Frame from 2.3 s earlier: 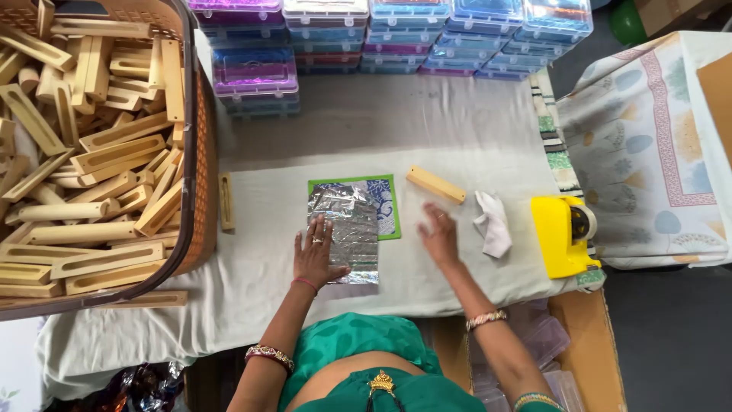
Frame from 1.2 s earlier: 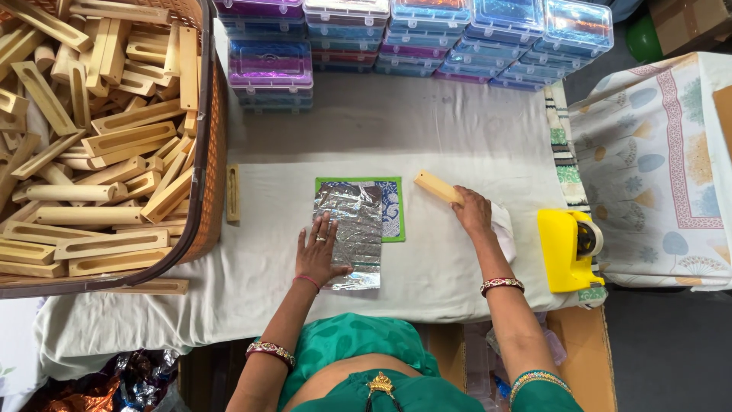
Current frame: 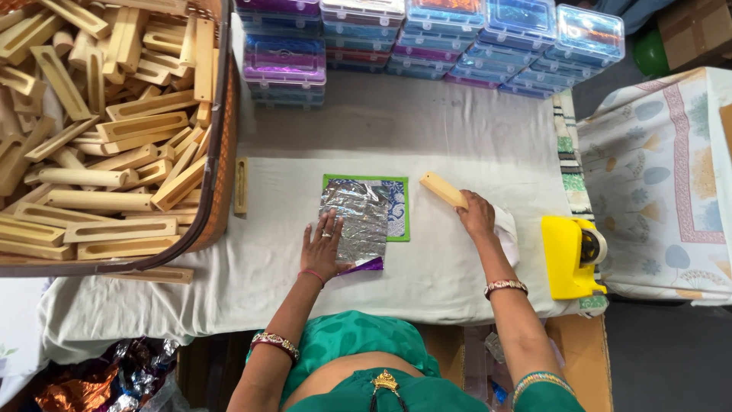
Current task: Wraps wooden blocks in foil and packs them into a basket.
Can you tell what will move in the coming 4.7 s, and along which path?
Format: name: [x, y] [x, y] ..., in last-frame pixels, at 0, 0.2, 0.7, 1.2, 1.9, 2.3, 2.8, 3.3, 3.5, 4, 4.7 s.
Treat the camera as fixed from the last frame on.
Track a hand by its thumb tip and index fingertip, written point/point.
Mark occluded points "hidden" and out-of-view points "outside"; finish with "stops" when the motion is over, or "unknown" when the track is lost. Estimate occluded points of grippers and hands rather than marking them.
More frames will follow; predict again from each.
wooden block: [444, 191] [424, 194] [350, 206] [349, 208] [350, 208] [354, 208] [354, 210] [350, 215] [352, 217] [357, 218] hidden
purple and silver foil sheet: [356, 224] [355, 224] [353, 232] [353, 233] [354, 238] stops
left hand: [354, 269]/[340, 217] [354, 270]/[340, 216] [354, 270]/[338, 218] [350, 273]/[341, 231] [351, 273]/[341, 231] [351, 273]/[341, 231] [350, 273]/[340, 231] [349, 274]/[340, 233] [349, 269]/[339, 235] [355, 249]/[351, 215] [351, 258]/[344, 228]
right hand: [455, 208]/[461, 191] [435, 214]/[443, 197] [369, 219]/[368, 199] [370, 218]/[368, 200] [371, 220]/[368, 198] [380, 191]/[382, 179] [379, 195]/[380, 190] [380, 215]/[379, 210] [380, 218]/[379, 214] [381, 220]/[380, 216] [376, 229]/[381, 210]

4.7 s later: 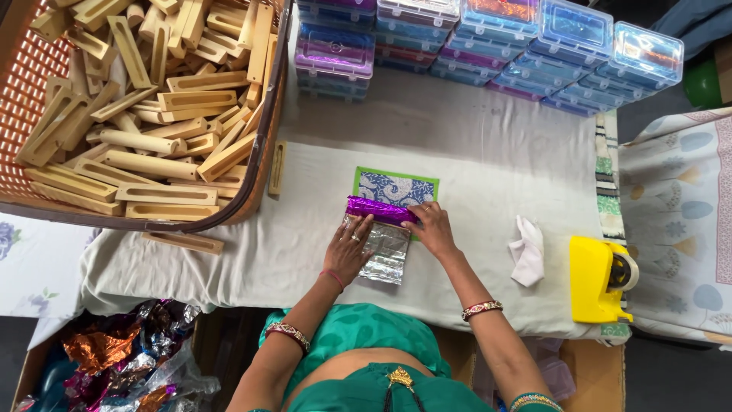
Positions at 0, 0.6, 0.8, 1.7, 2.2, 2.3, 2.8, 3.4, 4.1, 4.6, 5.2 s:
purple and silver foil sheet: [382, 236] [386, 223] [389, 222] [379, 230] [386, 228] [385, 228] [382, 232] [383, 211] [391, 216] [391, 217] [384, 209]
left hand: [374, 252]/[370, 222] [363, 217]/[363, 202] [366, 208]/[372, 189] [334, 208]/[340, 193] [365, 218]/[367, 204] [365, 218]/[364, 206] [359, 221]/[364, 208] [358, 249]/[363, 232] [364, 200]/[374, 192] [360, 206]/[371, 194] [328, 199]/[335, 182]

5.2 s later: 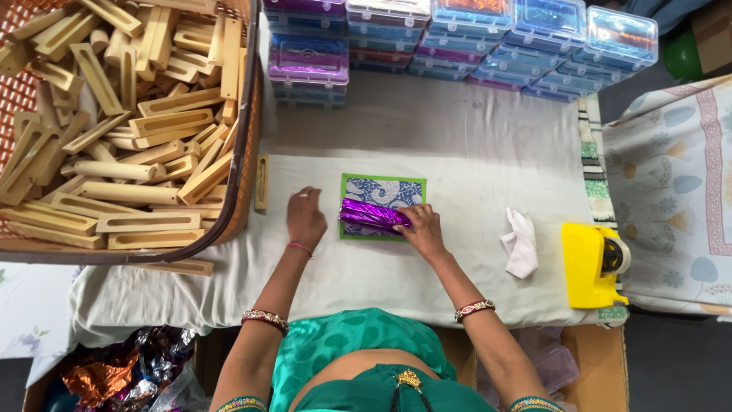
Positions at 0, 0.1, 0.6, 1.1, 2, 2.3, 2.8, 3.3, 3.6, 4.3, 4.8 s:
purple and silver foil sheet: [373, 215] [373, 216] [380, 220] [379, 226] [369, 223] [376, 224] [371, 222] [371, 184] [377, 150] [392, 144] [392, 144]
left hand: [315, 210]/[320, 192] [337, 209]/[339, 190] [362, 221]/[359, 210] [360, 229]/[359, 212] [356, 228]/[357, 211] [353, 228]/[355, 209] [355, 227]/[355, 209] [338, 257]/[331, 231] [337, 258]/[330, 232] [339, 257]/[332, 231] [341, 246]/[326, 224]
right hand: [392, 229]/[398, 209] [392, 230]/[398, 210] [390, 230]/[398, 211] [390, 231]/[395, 214] [376, 236]/[382, 208] [376, 250]/[384, 219] [383, 235]/[387, 211] [389, 198]/[390, 177] [396, 162]/[396, 142] [409, 201]/[416, 183] [436, 232]/[446, 221]

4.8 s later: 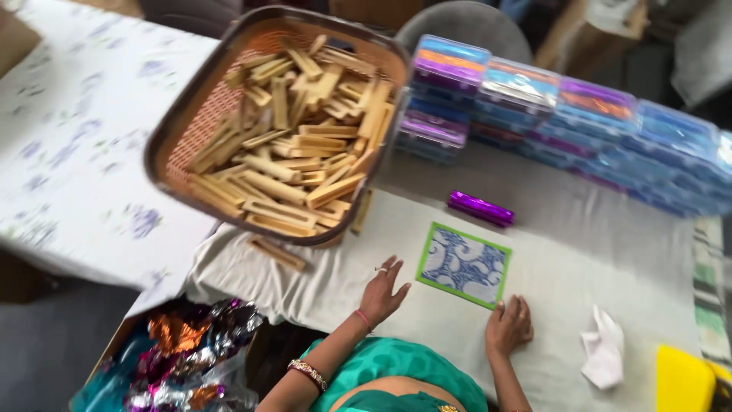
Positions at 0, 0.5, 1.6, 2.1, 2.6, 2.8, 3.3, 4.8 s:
white wiping cloth: [603, 349] [603, 349] [603, 349] [603, 349] [603, 349] [603, 349] [603, 349] [535, 294]
slotted wooden block: hidden hidden [314, 145] [303, 140] [310, 141] [308, 140] [423, 230] [461, 276]
slotted wooden block: hidden hidden [317, 130] [317, 130] [309, 126] [305, 125] [428, 208] [444, 243]
left hand: [408, 286]/[400, 262] [325, 235]/[324, 218] [285, 164]/[298, 136] [290, 151]/[282, 129] [285, 139]/[280, 126] [276, 136]/[277, 129] [393, 228]/[393, 202] [430, 284]/[432, 266]
right hand: [500, 303]/[514, 295] [491, 295]/[506, 292] [488, 303]/[502, 299] [488, 305]/[504, 301] [489, 306]/[504, 302] [490, 305]/[505, 302] [491, 297]/[508, 290] [533, 308]/[528, 282]

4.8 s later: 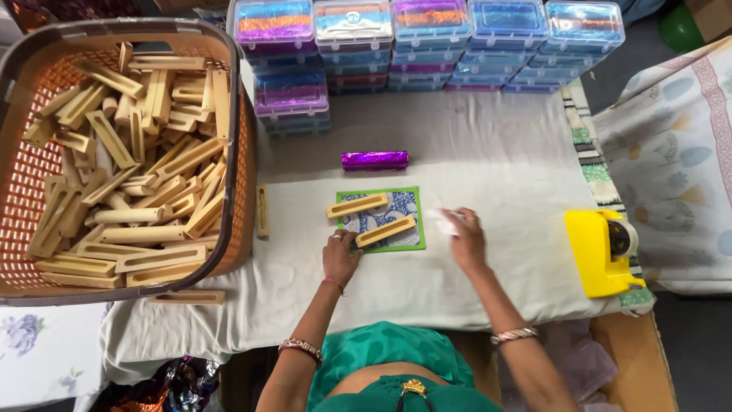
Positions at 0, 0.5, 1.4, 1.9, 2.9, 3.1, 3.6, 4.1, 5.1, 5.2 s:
white wiping cloth: [447, 222] [375, 236] [352, 250] [356, 246] [360, 241] [408, 239] [373, 229] [396, 213] stops
left hand: [361, 252]/[355, 234] [358, 253]/[355, 238] [354, 254]/[351, 241] [356, 254]/[353, 241] [358, 250]/[358, 241] [354, 243]/[357, 244] [353, 238]/[356, 250] [354, 242]/[356, 250] [359, 253]/[353, 247] [359, 253]/[354, 247]
right hand: [457, 232]/[443, 211] [375, 243]/[368, 238] [366, 258]/[351, 241] [367, 259]/[359, 242] [374, 256]/[361, 236] [419, 240]/[411, 216] [390, 247]/[379, 218] [412, 227]/[399, 202] [412, 236]/[399, 215] [413, 233]/[401, 210]

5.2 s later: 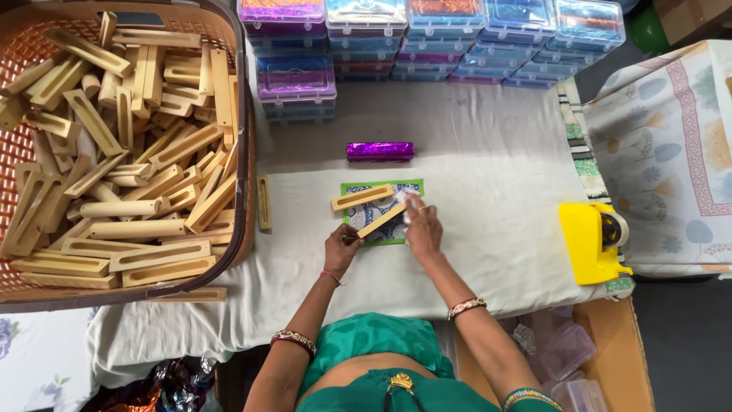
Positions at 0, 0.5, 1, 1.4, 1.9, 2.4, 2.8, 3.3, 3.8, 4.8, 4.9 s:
white wiping cloth: [407, 206] [408, 223] [395, 234] [412, 236] [382, 236] [395, 244] [375, 214] [368, 211] [372, 208] [390, 217] [396, 226]
slotted wooden block: [381, 220] [381, 224] [384, 226] [385, 226] [385, 223] [385, 220] [368, 224] [354, 221] [351, 225] [367, 227] [368, 226]
left hand: [363, 240]/[357, 233] [363, 242]/[353, 223] [364, 247]/[352, 218] [367, 244]/[355, 219] [364, 237]/[357, 210] [375, 225]/[370, 214] [373, 230]/[372, 220] [349, 222]/[355, 221] [325, 225]/[337, 229] [343, 230]/[354, 250] [342, 230]/[352, 248]
right hand: [418, 221]/[408, 198] [413, 234]/[405, 206] [397, 238]/[388, 216] [413, 226]/[416, 210] [392, 241]/[383, 215] [407, 228]/[412, 215] [383, 232]/[366, 216] [372, 239]/[361, 210] [374, 225]/[375, 202] [394, 225]/[392, 203] [405, 215]/[404, 198]

